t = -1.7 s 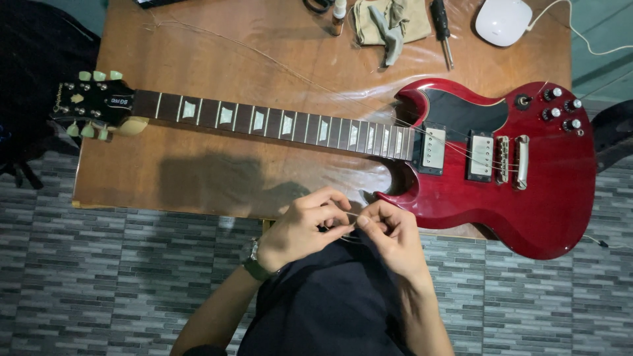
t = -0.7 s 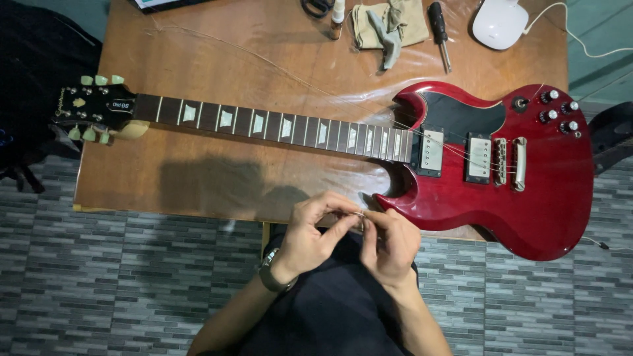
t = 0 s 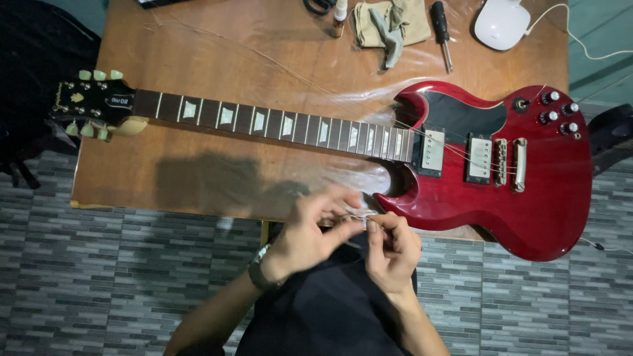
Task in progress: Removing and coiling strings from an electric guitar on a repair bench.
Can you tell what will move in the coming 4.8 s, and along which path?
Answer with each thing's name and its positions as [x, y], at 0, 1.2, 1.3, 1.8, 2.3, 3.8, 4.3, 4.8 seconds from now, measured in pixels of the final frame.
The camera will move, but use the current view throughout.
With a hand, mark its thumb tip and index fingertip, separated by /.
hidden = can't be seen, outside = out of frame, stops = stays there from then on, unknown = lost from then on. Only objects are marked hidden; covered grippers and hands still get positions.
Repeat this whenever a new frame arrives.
coiled metal guitar string: [356, 222] [351, 238] [348, 233] [346, 237] [353, 249] [349, 236] [353, 238] [352, 227]
left hand: [362, 227]/[360, 199] [346, 220]/[351, 227] [344, 212]/[351, 215] [345, 215]/[350, 214] [353, 233]/[356, 228] [349, 228]/[348, 239] [350, 228]/[345, 241] [352, 232]/[353, 209]
right hand: [374, 224]/[370, 223] [374, 231]/[364, 233] [375, 221]/[374, 208] [370, 223]/[370, 214] [374, 230]/[370, 230] [361, 237]/[360, 248] [365, 245]/[364, 244] [377, 224]/[372, 226]

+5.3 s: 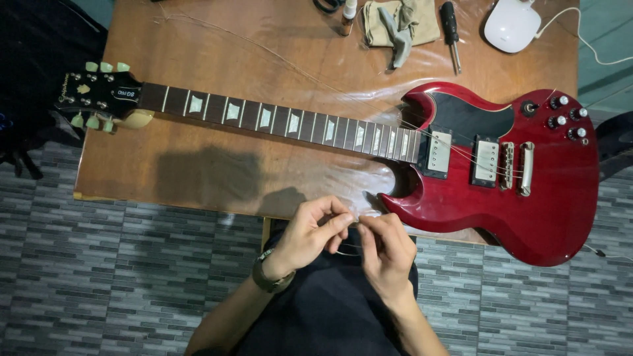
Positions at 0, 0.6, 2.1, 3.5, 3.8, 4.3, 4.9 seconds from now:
coiled metal guitar string: [353, 235] [357, 231] [367, 228] [356, 200] [355, 218] [364, 210] [367, 193]
left hand: [351, 217]/[350, 224] [353, 218]/[359, 209] [367, 217]/[370, 203] [333, 176]/[345, 179] [355, 201]/[356, 169] [342, 187]/[352, 207] [343, 194]/[353, 213]
right hand: [361, 226]/[363, 219] [365, 220]/[364, 224] [390, 217]/[384, 212] [371, 211]/[373, 193] [384, 204]/[378, 199] [380, 209]/[374, 212] [383, 191]/[381, 188]

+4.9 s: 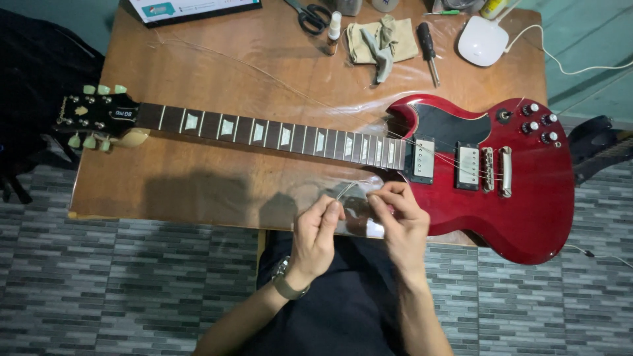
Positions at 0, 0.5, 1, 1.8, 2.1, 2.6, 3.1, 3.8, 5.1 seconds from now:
coiled metal guitar string: [356, 198] [340, 201] [348, 212] [343, 205] [344, 213] [349, 214] [245, 201] [272, 173] [272, 173]
long loose guitar string: [308, 98] [308, 98] [308, 98] [308, 98] [308, 98] [308, 98] [308, 98] [308, 98] [493, 153]
left hand: [334, 200]/[344, 218] [315, 190]/[325, 211] [321, 195]/[329, 216] [324, 222]/[331, 250] [310, 208]/[328, 227] [344, 188]/[352, 212] [232, 189]/[232, 192] [254, 191]/[254, 190] [309, 79]/[306, 100]
right hand: [371, 196]/[369, 193] [356, 202]/[367, 195] [387, 208]/[383, 206] [356, 198]/[362, 200] [363, 199]/[365, 197] [363, 202]/[363, 191] [332, 210]/[330, 201] [371, 145]/[374, 141] [583, 194]/[573, 201]

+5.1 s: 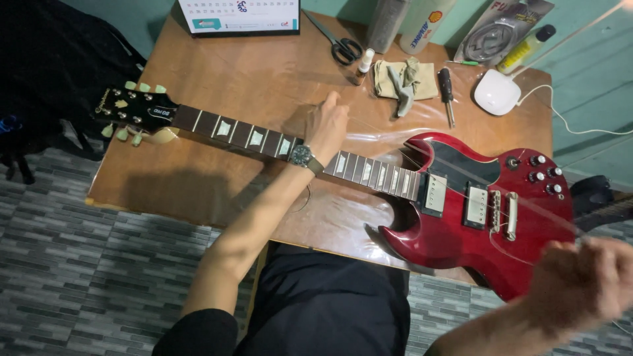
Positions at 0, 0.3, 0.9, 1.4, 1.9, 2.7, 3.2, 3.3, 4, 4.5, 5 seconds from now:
long loose guitar string: [529, 206] [530, 255] [452, 144] [437, 154] [375, 103] [426, 116] [440, 125] [438, 125] [469, 134] [500, 158] [445, 153]
left hand: [341, 110]/[336, 128] [343, 104]/[334, 117] [350, 129]/[348, 109] [393, 87]/[389, 104] [368, 117]/[389, 71] [348, 104]/[351, 108] [352, 104]/[350, 92] [355, 114]/[375, 90] [390, 124]/[388, 122] [394, 116]/[392, 117] [380, 120]/[382, 117]
right hand: [599, 253]/[589, 258] [552, 264]/[556, 268] [420, 136]/[421, 123] [457, 145]/[432, 190] [366, 104]/[362, 104] [436, 110]/[427, 114] [449, 123]/[441, 121] [447, 124]/[439, 123] [448, 124]/[443, 120] [471, 130]/[468, 127] [474, 131]/[469, 127]

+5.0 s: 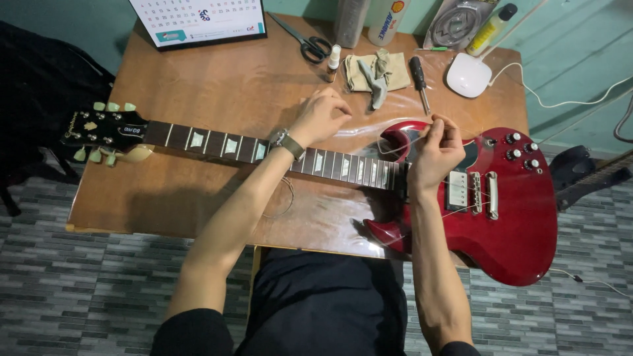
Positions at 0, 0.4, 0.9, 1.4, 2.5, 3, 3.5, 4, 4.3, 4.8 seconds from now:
long loose guitar string: [410, 144] [478, 217] [383, 309] [347, 352] [345, 327] stops
left hand: [349, 117]/[351, 114] [360, 177]/[359, 149] [367, 267]/[375, 262] [368, 238]/[371, 236] [368, 261]/[361, 267] [372, 268]/[361, 271] [370, 264]/[359, 270] [367, 262]/[351, 265] [364, 270]/[351, 270] [368, 276]/[355, 275]
right hand: [440, 119]/[434, 116] [435, 142]/[430, 133] [430, 235]/[424, 219] [408, 235]/[405, 232] [380, 258]/[380, 246] [378, 271]/[378, 266] [376, 271]/[380, 265] [379, 263]/[378, 263] [378, 271]/[372, 267] [375, 275]/[373, 272]

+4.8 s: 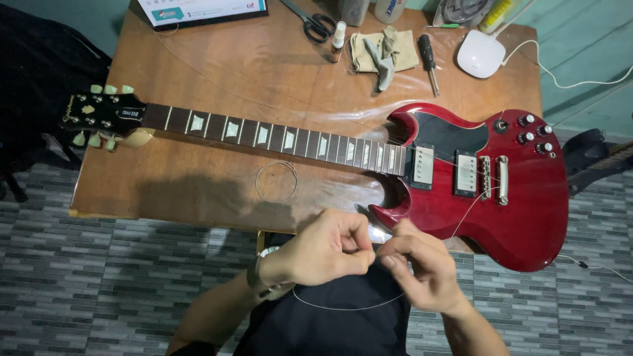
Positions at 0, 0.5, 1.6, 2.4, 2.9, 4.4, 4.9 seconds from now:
left hand: [376, 261]/[362, 259] [380, 250]/[375, 254] [371, 241]/[363, 247] [360, 231]/[349, 239] [361, 231]/[349, 239] [371, 220]/[366, 225] [375, 219]/[376, 217]
right hand: [384, 260]/[381, 257] [393, 254]/[387, 245] [383, 231]/[383, 229] [397, 245]/[390, 245] [393, 237]/[398, 244] [374, 235]/[391, 213] [390, 218]/[384, 228]

